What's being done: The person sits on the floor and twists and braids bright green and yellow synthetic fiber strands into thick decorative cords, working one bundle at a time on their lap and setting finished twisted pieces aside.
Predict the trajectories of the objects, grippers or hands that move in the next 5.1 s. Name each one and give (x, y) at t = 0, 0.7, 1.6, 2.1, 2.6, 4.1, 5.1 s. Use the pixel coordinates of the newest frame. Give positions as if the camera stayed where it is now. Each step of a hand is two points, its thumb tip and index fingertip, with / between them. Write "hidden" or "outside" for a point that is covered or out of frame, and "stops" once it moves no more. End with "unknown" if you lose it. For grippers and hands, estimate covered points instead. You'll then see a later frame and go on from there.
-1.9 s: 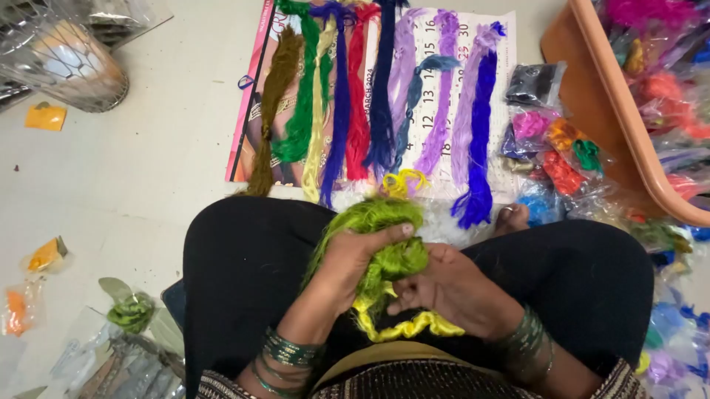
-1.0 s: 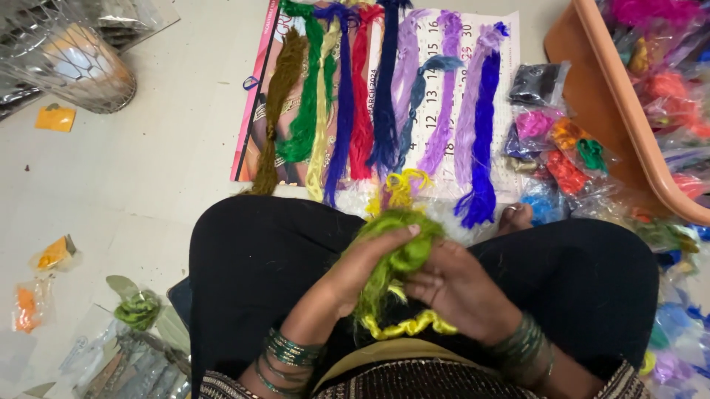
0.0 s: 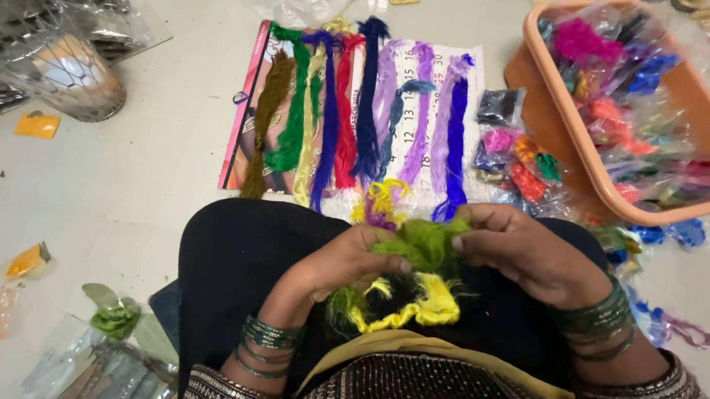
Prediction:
lime green fiber bundle: (422, 244) (412, 218) (427, 228) (418, 223) (416, 232) (408, 236) (428, 241)
left hand: (407, 268)/(415, 264) (393, 241)/(407, 230) (403, 242)/(409, 245) (387, 238)/(399, 240) (387, 248)/(398, 246) (397, 212)/(392, 244) (372, 198)/(360, 231)
right hand: (460, 242)/(457, 244) (458, 205)/(455, 198) (476, 208)/(466, 197) (539, 181)/(522, 181) (526, 211)/(517, 198) (417, 233)/(389, 244) (419, 273)/(415, 233)

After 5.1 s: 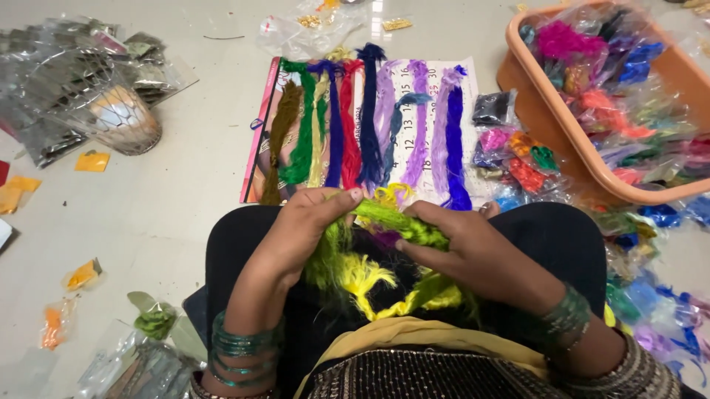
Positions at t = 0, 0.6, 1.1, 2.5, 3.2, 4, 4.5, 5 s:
lime green fiber bundle: (408, 227) (405, 223) (391, 214) (354, 139) (278, 198) (324, 119) (359, 159) (391, 137)
left hand: (355, 193)/(348, 224) (414, 239)/(419, 200) (379, 226)/(386, 239) (346, 139)/(337, 161) (288, 182)/(278, 187) (322, 129)/(313, 142) (354, 162)/(352, 172) (393, 152)/(401, 188)
right hand: (401, 255)/(398, 223) (422, 206)/(435, 239) (470, 181)/(457, 186) (381, 150)/(367, 143) (405, 168)/(400, 159) (431, 143)/(417, 137) (380, 171)/(360, 150) (407, 135)/(394, 132)

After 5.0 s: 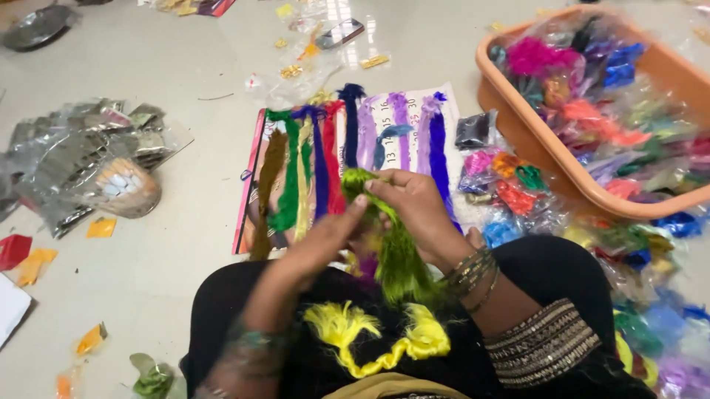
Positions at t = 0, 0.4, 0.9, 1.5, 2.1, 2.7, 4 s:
lime green fiber bundle: (361, 186) (288, 172) (251, 189) (274, 199) (271, 203) (269, 191) (271, 200)
left hand: (361, 202)/(380, 233) (265, 149)/(285, 135) (233, 178)/(246, 169) (247, 175)/(262, 162) (256, 186)/(267, 177) (280, 173)/(299, 159) (286, 186)/(311, 194)
right hand: (375, 183)/(365, 181) (323, 186)/(320, 174) (352, 196)/(344, 191) (335, 243)/(337, 237) (309, 231)/(312, 224) (325, 214)/(328, 196) (327, 227)/(323, 197)

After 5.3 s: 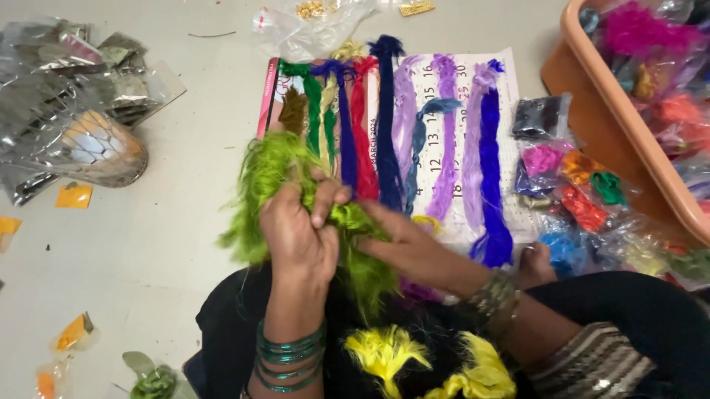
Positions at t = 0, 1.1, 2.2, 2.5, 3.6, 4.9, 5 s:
lime green fiber bundle: (327, 211) (328, 196) (547, 79) (522, 108) (472, 147) (489, 143) (497, 142)
left hand: (293, 166)/(281, 130) (284, 173)/(286, 164) (368, 172)/(359, 163) (361, 167)/(356, 139) (456, 172)/(459, 153) (435, 167)/(448, 161) (437, 166)/(450, 159)
right hand: (360, 242)/(343, 218) (460, 209)/(454, 204) (537, 99)/(534, 97) (485, 109)/(481, 84) (447, 164)/(445, 133) (459, 164)/(473, 149) (475, 159)/(485, 148)

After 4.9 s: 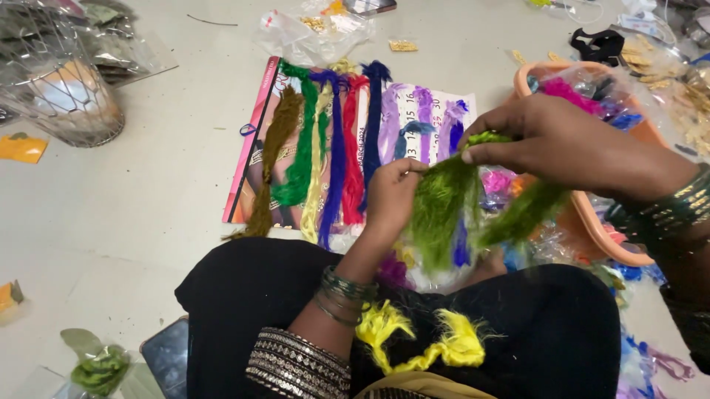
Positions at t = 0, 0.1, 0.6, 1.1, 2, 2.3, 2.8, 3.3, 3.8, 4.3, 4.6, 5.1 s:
lime green fiber bundle: (472, 155) (477, 155) (513, 132) (451, 172) (477, 210) (481, 223) (566, 312) (589, 309) (552, 293) (438, 278) (428, 263) (409, 247)
left hand: (417, 174)/(426, 171) (419, 174)/(429, 169) (402, 204)/(418, 199) (462, 196)/(453, 135) (486, 235)/(484, 161) (474, 244)/(469, 259) (550, 322)/(537, 326) (564, 297)/(557, 302) (526, 279)/(520, 289) (380, 263)/(386, 268) (428, 293)/(454, 201) (404, 263)/(399, 286)
right hand: (463, 160)/(467, 154) (474, 159)/(474, 155) (507, 133)/(505, 136) (446, 178)/(433, 161) (481, 193)/(486, 220) (562, 241)/(543, 230) outside (620, 335)/(645, 282) (565, 323)/(556, 283) (459, 297)/(437, 282) (444, 275)/(425, 272) (496, 237)/(479, 239)

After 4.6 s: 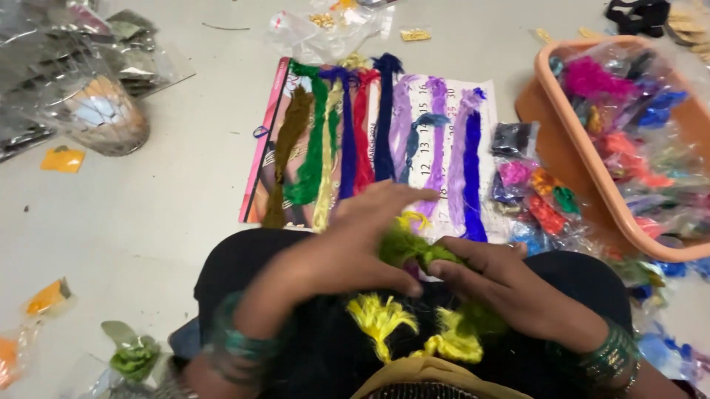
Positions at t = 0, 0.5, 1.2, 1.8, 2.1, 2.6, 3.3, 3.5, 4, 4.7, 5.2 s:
lime green fiber bundle: (427, 254) (411, 238) (412, 192) (360, 176) (374, 182) (416, 185) (473, 125) (468, 117) (476, 140) (492, 110) (462, 129)
left hand: (419, 285)/(440, 192) (400, 255)/(397, 277) (399, 207)/(395, 219) (336, 181)/(338, 201) (357, 185)/(352, 202) (371, 201)/(370, 210) (394, 161)/(394, 141) (461, 166)/(444, 137) (432, 181)/(439, 165) (385, 150)/(383, 131) (407, 176)/(420, 165)
right hand: (441, 266)/(426, 264) (506, 227)/(489, 229) (421, 229)/(409, 152) (456, 183)/(443, 190) (495, 172)/(488, 165) (442, 194)/(428, 205) (481, 123)/(489, 118) (484, 113)/(489, 104) (504, 137)/(508, 135) (508, 104)/(520, 99) (488, 129)/(499, 128)

